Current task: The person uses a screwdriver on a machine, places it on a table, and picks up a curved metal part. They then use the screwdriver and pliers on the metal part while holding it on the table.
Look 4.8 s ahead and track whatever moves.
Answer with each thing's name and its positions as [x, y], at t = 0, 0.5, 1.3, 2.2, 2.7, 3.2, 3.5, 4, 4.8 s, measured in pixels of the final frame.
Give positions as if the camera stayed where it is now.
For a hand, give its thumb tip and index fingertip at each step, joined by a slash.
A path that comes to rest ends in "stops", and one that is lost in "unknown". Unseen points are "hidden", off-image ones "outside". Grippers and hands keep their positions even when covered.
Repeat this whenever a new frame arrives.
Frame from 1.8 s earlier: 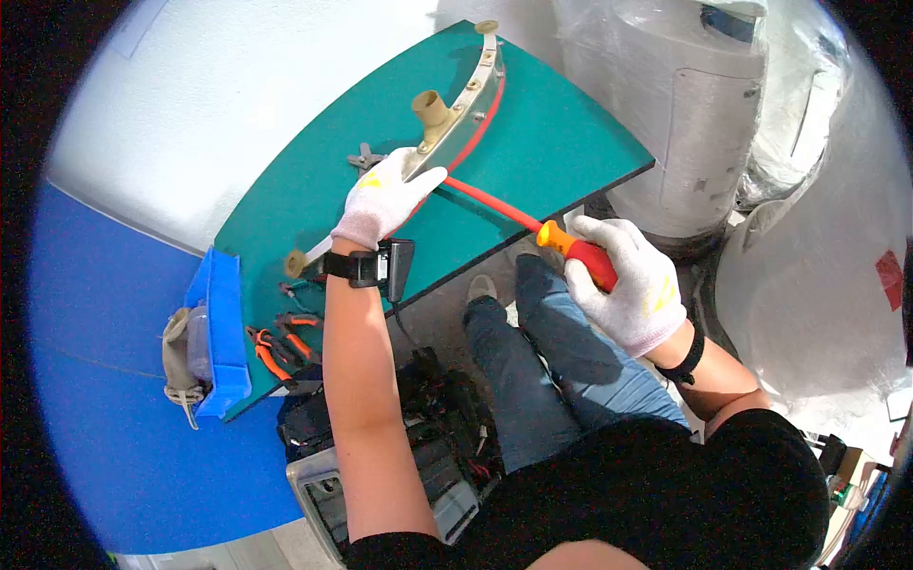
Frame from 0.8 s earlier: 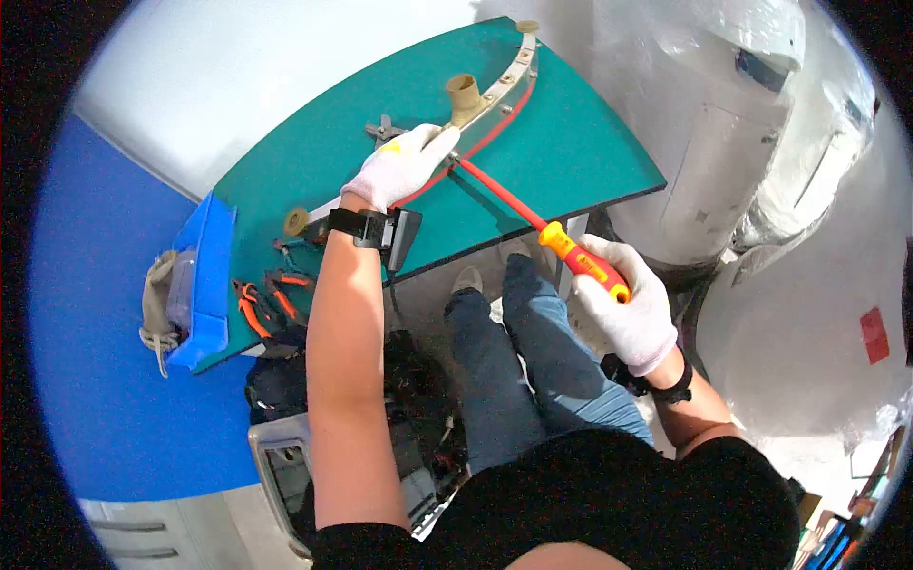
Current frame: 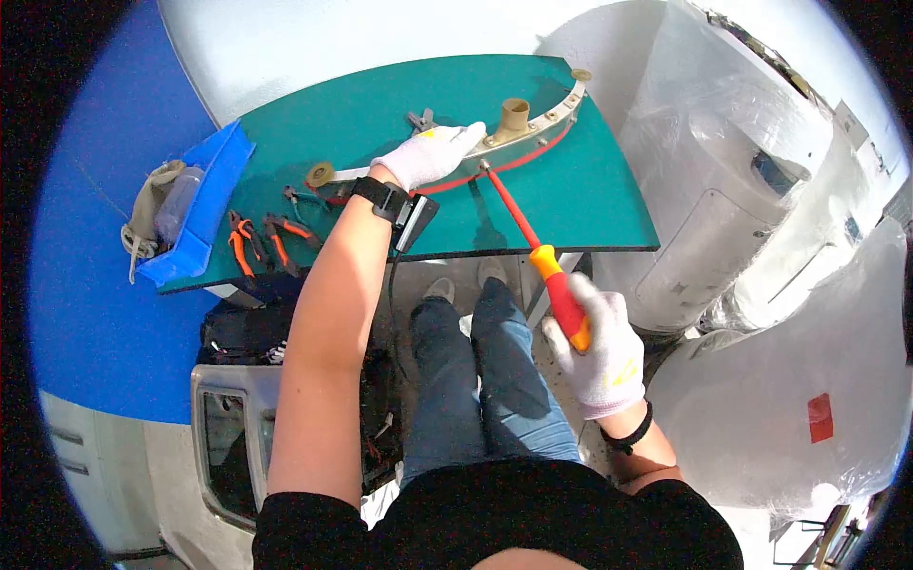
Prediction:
left hand: [473, 140]/[476, 136] [467, 146]/[480, 131] [467, 150]/[481, 139] [474, 147]/[482, 138] [476, 146]/[483, 142] [479, 147]/[481, 143] [477, 147]/[481, 139] [499, 167]/[478, 141] [494, 170]/[476, 142]
right hand: [547, 327]/[573, 277] [570, 323]/[584, 275] [558, 308]/[576, 265] [563, 306]/[577, 281] [560, 307]/[563, 270] [558, 305]/[569, 265] [558, 302]/[569, 263] [560, 300]/[577, 272] [566, 323]/[589, 294]

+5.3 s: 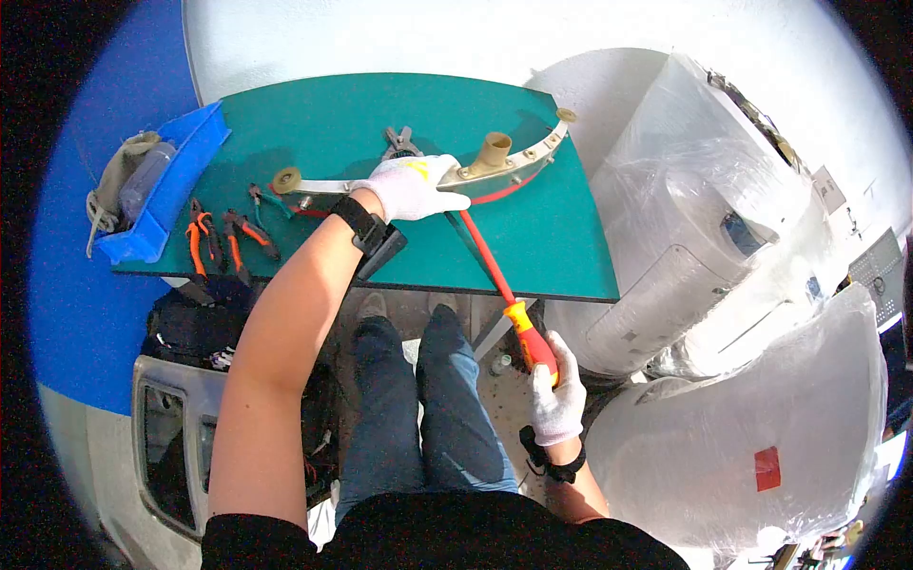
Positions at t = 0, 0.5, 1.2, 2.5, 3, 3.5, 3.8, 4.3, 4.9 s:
red and yellow screwdriver: [511, 302] [514, 302] [511, 304] [505, 307] [522, 316] [502, 196] [327, 165] [254, 198] [267, 199]
curved metal squeegee with red strip: [485, 175] [486, 177] [488, 179] [475, 181] [471, 176] [390, 198] [390, 198] [466, 185] [475, 180]
right hand: [524, 367]/[553, 333] [528, 367]/[560, 334] [519, 366]/[547, 331] [518, 355]/[535, 319] [532, 367]/[550, 332] [511, 281]/[541, 224] [320, 245]/[349, 175] [389, 203]/[408, 184] [406, 224]/[407, 173]

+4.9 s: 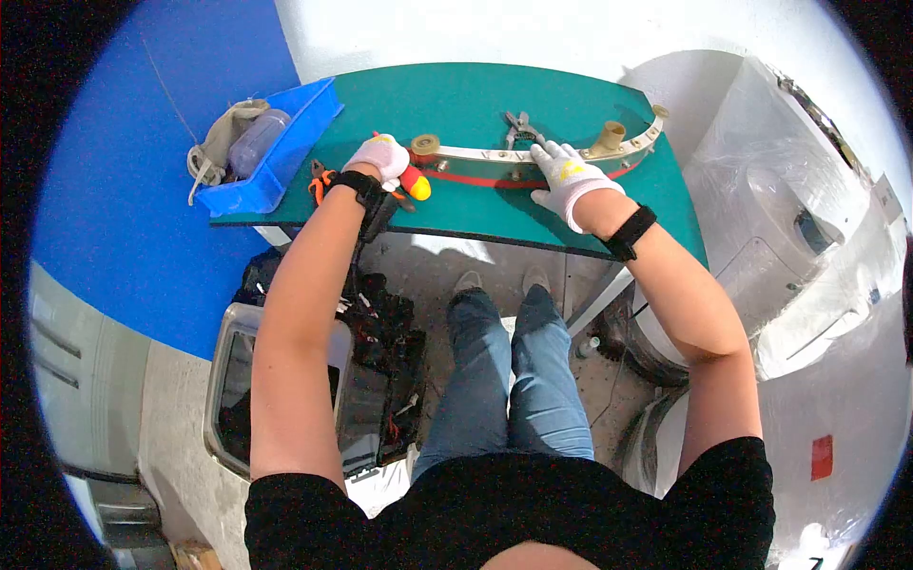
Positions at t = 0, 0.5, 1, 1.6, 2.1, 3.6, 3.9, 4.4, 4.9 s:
red and yellow screwdriver: [397, 162] [397, 165] [397, 157] [396, 143] [390, 135] stops
orange and black combination pliers: [320, 181] [320, 181] [320, 181] [320, 181] [320, 181] [335, 181] [324, 194] [588, 126] [645, 187]
left hand: [404, 156]/[392, 164] [444, 215]/[418, 169] [408, 205]/[409, 165] [395, 186]/[399, 152] [389, 183]/[397, 150] [352, 200]/[324, 172] [334, 177]/[326, 194] [575, 176]/[565, 116] [628, 240]/[619, 181]
right hand: [537, 191]/[537, 148] [527, 177]/[531, 156] [531, 175]/[535, 160] [530, 174]/[533, 159] [527, 161]/[521, 149] [501, 152]/[499, 140] [500, 159]/[503, 142] [592, 154]/[543, 163] [635, 224]/[613, 220]

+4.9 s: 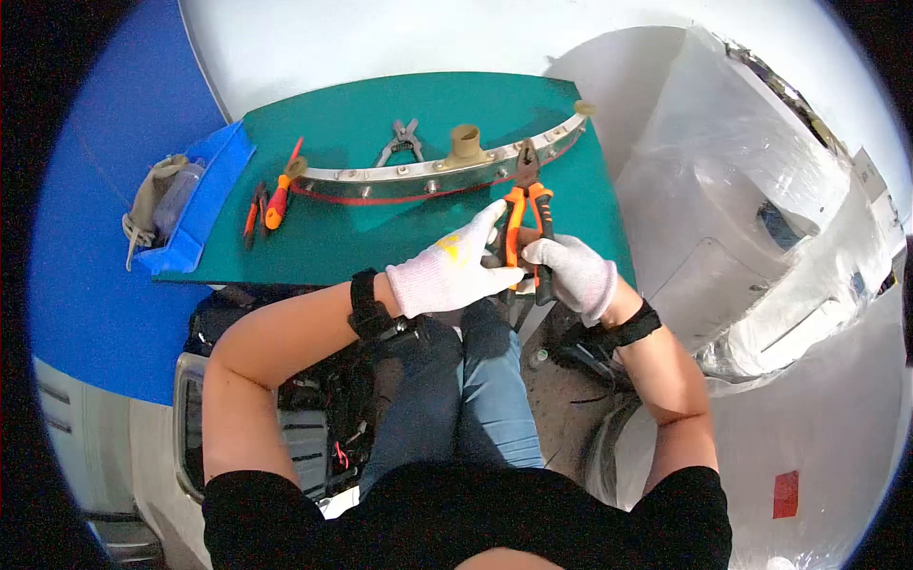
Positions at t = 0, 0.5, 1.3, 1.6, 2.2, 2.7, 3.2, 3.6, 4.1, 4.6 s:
orange and black combination pliers: [529, 208] [514, 212] [507, 230] [505, 229] [510, 230] [517, 226] [526, 213] [525, 202] [525, 193] [523, 195]
left hand: [511, 276]/[502, 203] [408, 165]/[412, 145] [399, 189]/[399, 168] stops
right hand: [524, 253]/[504, 247] [526, 250]/[513, 242] [535, 266]/[510, 237] [536, 264]/[508, 238] [538, 258]/[509, 239] [537, 251]/[511, 238] [544, 249]/[524, 239] [549, 232]/[520, 235] [567, 222]/[516, 221] [535, 223]/[526, 224]

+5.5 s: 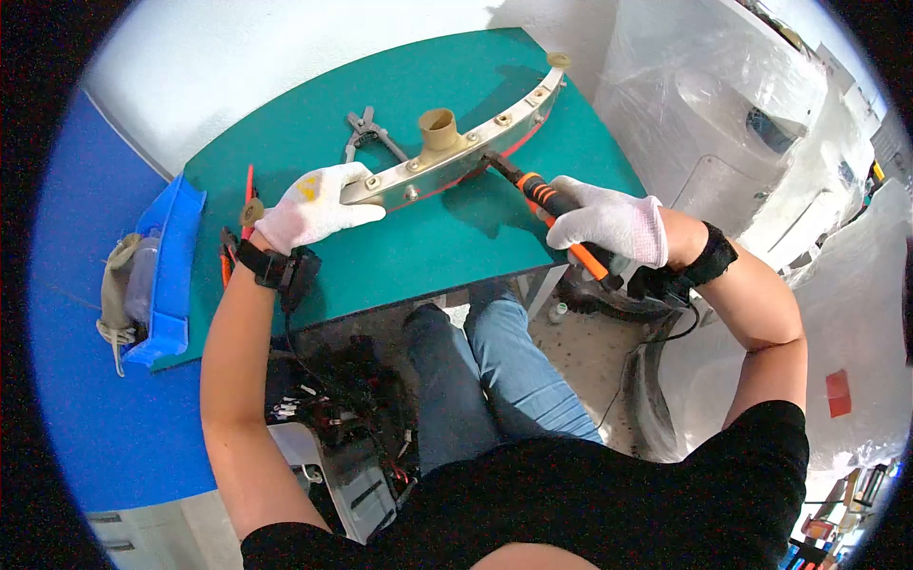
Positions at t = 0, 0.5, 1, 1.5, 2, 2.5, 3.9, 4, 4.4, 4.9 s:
orange and black combination pliers: [545, 204] [555, 193] [561, 195] [564, 199] [554, 203] [555, 205] [557, 196] [564, 195] [555, 202] [533, 219]
right hand: [548, 237]/[543, 217] [583, 236]/[566, 202] [591, 237]/[572, 199] [592, 215]/[544, 203] [594, 213]/[544, 216] [596, 215]/[546, 220] [574, 237]/[567, 218] [582, 222]/[571, 217] [588, 227]/[556, 220] [533, 249]/[546, 243]

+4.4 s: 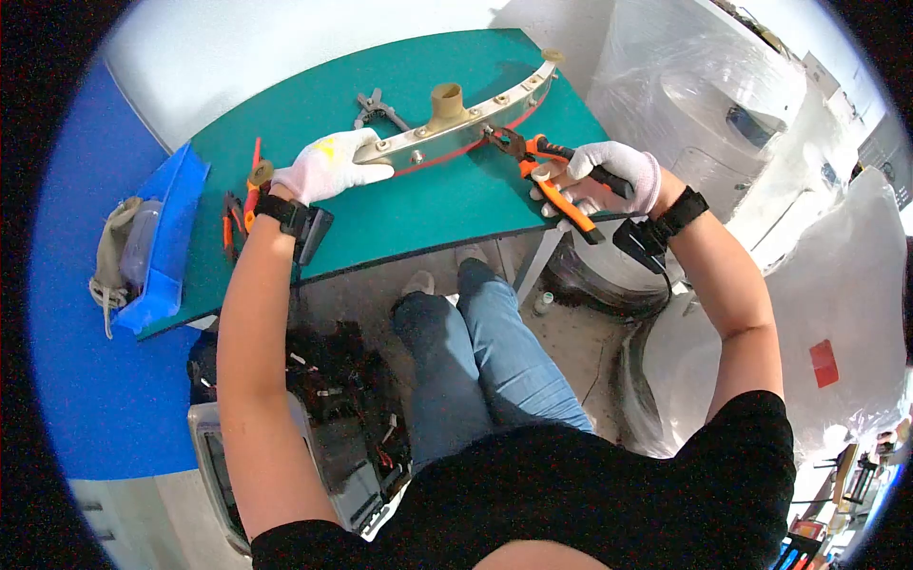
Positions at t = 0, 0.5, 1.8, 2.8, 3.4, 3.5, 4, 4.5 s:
orange and black combination pliers: [546, 164] [527, 176] [548, 163] [557, 165] [555, 162] [545, 165] [604, 133] [594, 127]
left hand: [389, 172]/[373, 154] [393, 171]/[367, 143] [390, 175]/[366, 161] [382, 177]/[373, 153] [386, 175]/[379, 152] [398, 169]/[397, 139] [454, 144]/[425, 134] [449, 145]/[421, 131]
right hand: [576, 186]/[548, 180] [527, 201]/[538, 200] [571, 200]/[554, 185] [585, 205]/[576, 169] [569, 186]/[567, 166] [565, 177]/[561, 163] [627, 172]/[609, 138] [623, 161]/[599, 128]

